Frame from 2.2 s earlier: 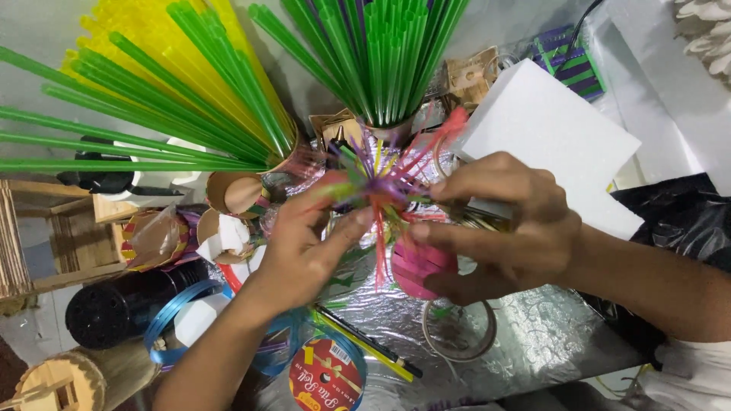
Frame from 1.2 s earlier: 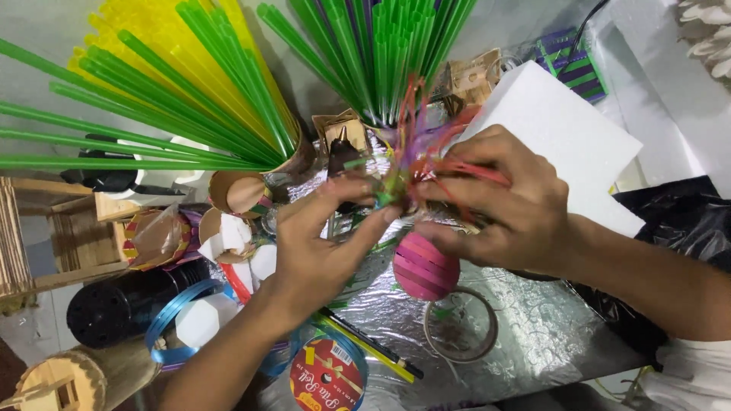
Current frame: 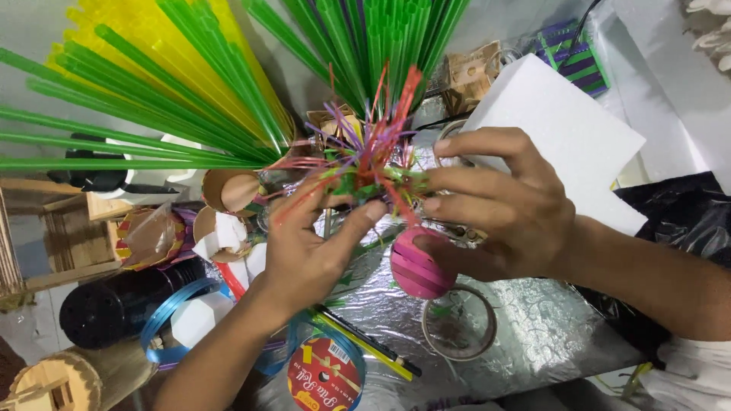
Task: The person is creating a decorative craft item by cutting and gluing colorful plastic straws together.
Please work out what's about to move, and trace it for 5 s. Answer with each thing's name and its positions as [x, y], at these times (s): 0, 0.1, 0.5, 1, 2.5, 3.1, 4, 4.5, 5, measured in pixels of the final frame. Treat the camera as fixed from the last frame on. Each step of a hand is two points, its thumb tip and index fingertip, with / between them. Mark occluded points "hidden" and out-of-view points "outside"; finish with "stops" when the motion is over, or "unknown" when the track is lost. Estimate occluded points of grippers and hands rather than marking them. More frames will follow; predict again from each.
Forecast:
multicolored shredded straw flower: [371, 171] [370, 174] [379, 171] [354, 169] [438, 256] [411, 340] [418, 324] stops
long looped blue ribbon: [175, 303] [175, 303] [175, 303] [175, 303] [175, 303] [175, 303] [174, 300] [196, 271] [213, 255]
left hand: [379, 205]/[379, 193] [377, 203]/[374, 191] [383, 208]/[374, 216] [380, 204]/[378, 186] [378, 276]/[384, 252] [361, 315]/[374, 312] [297, 294]/[280, 296] [348, 314]/[358, 285] [357, 275]/[358, 264]
right hand: [415, 250]/[426, 211] [424, 261]/[426, 211] [421, 222]/[437, 194] [431, 227]/[464, 191] [494, 195]/[486, 162] [467, 215]/[445, 171] [437, 240]/[436, 219] [386, 286]/[394, 288] [493, 265]/[505, 240]

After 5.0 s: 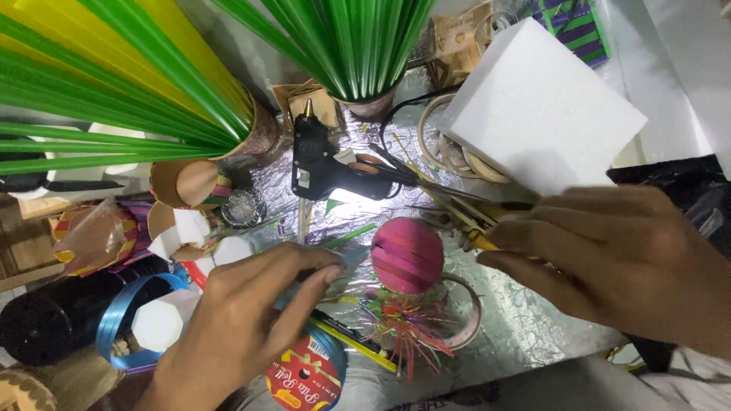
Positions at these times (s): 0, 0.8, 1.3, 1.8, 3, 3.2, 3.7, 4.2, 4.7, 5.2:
long looped blue ribbon: [123, 301] [114, 330] [93, 341] [77, 339] [82, 319] [82, 319] [72, 325] [79, 321] [90, 312] [94, 309]
knife with a wooden handle: [463, 209] [479, 217] [555, 249] [442, 187] [482, 151] [484, 143] [529, 109] [410, 233] [394, 231] [385, 226]
left hand: [333, 281]/[333, 267] [326, 263]/[341, 203] [329, 258]/[340, 225] [322, 248]/[325, 234] [321, 245]/[327, 221] [324, 245]/[328, 217] [325, 243]/[326, 206] [318, 238]/[311, 226] [294, 233]/[293, 224] [286, 234]/[296, 218]
right hand: [483, 265]/[497, 238] [500, 251]/[486, 206] [619, 272]/[567, 250] [470, 215]/[445, 184] [456, 193]/[478, 177] [454, 192]/[498, 176] [539, 151]/[504, 145] [465, 253]/[426, 209] [450, 227]/[406, 216] [442, 209]/[394, 216]

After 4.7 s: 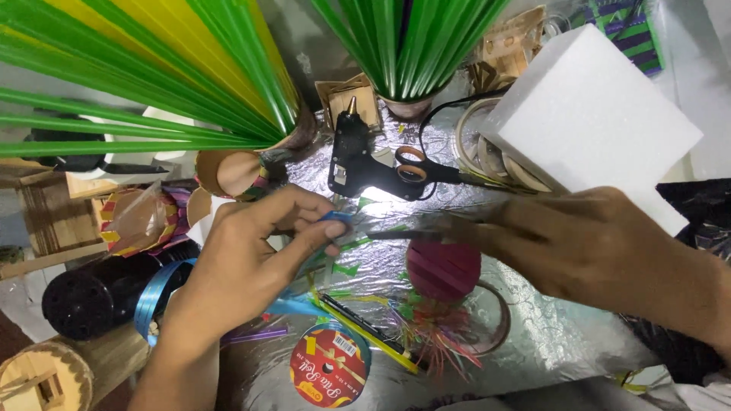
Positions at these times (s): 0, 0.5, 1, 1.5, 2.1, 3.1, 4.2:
multicolored shredded straw flower: [433, 326] [433, 326] [433, 326] [433, 326] [433, 326] [433, 326] [320, 226]
long looped blue ribbon: [154, 292] [155, 290] [157, 288] [161, 280] [162, 277] [159, 272] [158, 281]
knife with a wooden handle: [440, 234] [430, 228] [414, 221] [398, 218] [407, 223] [484, 205] [449, 223]
left hand: [337, 229]/[335, 220] [329, 230]/[338, 214] [345, 232]/[347, 224] [364, 231]/[367, 229] [362, 236]/[360, 241] [356, 269]/[332, 243] [320, 277]/[330, 296]
right hand: [495, 233]/[451, 219] [486, 215]/[438, 218] [473, 214]/[427, 211] [451, 221]/[411, 214] [476, 218]/[432, 210] [501, 247]/[496, 230] [454, 262]/[435, 236]

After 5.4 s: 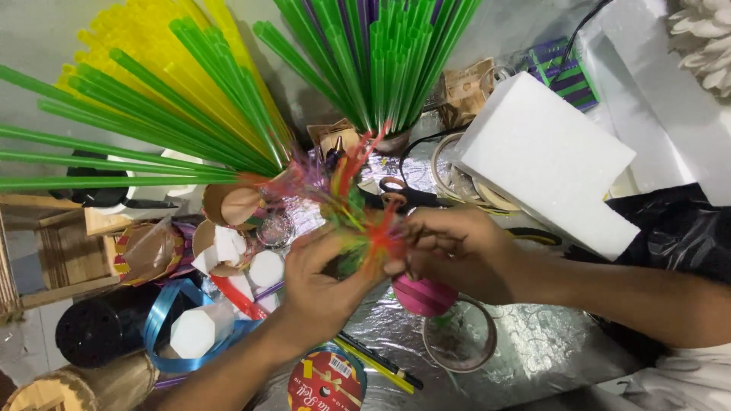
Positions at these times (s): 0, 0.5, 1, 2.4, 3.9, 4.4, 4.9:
multicolored shredded straw flower: [354, 211] [355, 200] [366, 204] [380, 210] [342, 222] [342, 213] [333, 199]
white styrofoam block: [548, 160] [548, 160] [548, 160] [548, 160] [543, 88] [547, 104] [551, 109]
left hand: [395, 260]/[387, 239] [388, 253]/[385, 239] [379, 250]/[386, 236] [399, 238]/[389, 214] [363, 259]/[355, 248] [364, 249]/[358, 244] [357, 234]/[349, 225]
right hand: [405, 259]/[391, 250] [401, 256]/[397, 243] [426, 274]/[426, 268] [423, 235]/[450, 226] [502, 156]/[583, 70] [491, 156]/[519, 66] [378, 260]/[386, 222]

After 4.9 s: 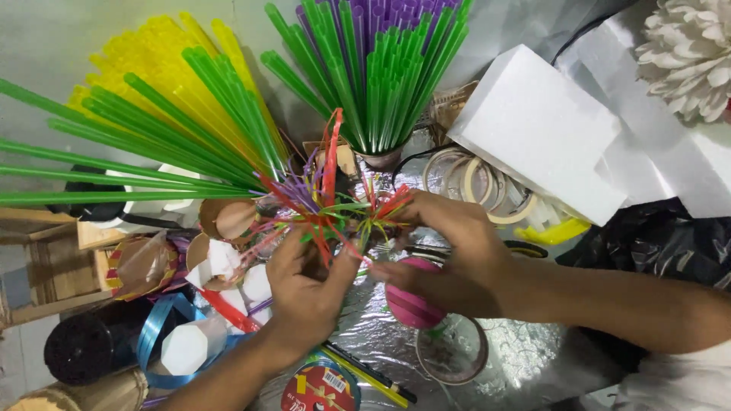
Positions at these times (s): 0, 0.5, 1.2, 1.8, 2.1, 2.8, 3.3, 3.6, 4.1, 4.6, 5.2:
multicolored shredded straw flower: [331, 213] [344, 210] [350, 207] [349, 205] [349, 207] [360, 208] [356, 221] [357, 232] [351, 225] [350, 225] [344, 219]
left hand: [354, 248]/[346, 239] [361, 245]/[356, 254] [363, 243]/[367, 240] [362, 239]/[365, 248] [362, 242]/[368, 232] [372, 244]/[356, 234] [377, 258]/[371, 241] [369, 264]/[376, 264] [362, 253]/[372, 241] [371, 253]/[366, 239] [369, 249]/[365, 230]
right hand: [375, 273]/[383, 235] [378, 242]/[384, 235] [381, 244]/[379, 232] [387, 246]/[391, 230] [391, 234]/[409, 218] [376, 255]/[376, 236] [391, 255]/[390, 246] [389, 252]/[394, 254] [388, 254]/[387, 245] [384, 257]/[388, 246] [389, 254]/[392, 241]

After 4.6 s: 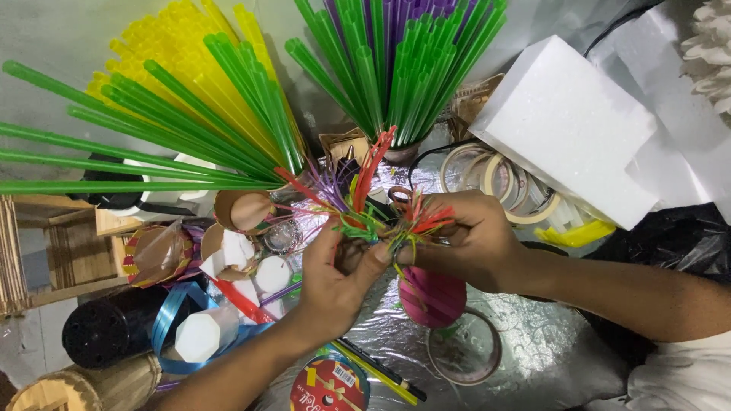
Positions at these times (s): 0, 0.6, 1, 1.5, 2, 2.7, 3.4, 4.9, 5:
multicolored shredded straw flower: [365, 220] [360, 215] [356, 221] [337, 207] [312, 206] [284, 211] [243, 216] [343, 210] [346, 208]
black hot glue gun: [348, 185] [348, 185] [348, 185] [348, 185] [348, 185] [358, 196] [384, 211] [462, 270] [462, 265]
left hand: [386, 250]/[380, 235] [384, 245]/[380, 226] [372, 251]/[374, 227] [368, 243]/[362, 231] [348, 249]/[336, 223] [331, 239]/[327, 220] [305, 248]/[295, 231] [374, 240]/[374, 226] [376, 237]/[377, 232]
right hand: [400, 255]/[404, 243] [405, 252]/[408, 238] [411, 250]/[413, 239] [427, 297]/[425, 287] [411, 270]/[404, 250] [387, 233]/[377, 207] [386, 238]/[396, 203] [450, 271]/[435, 241] [453, 270]/[435, 240]

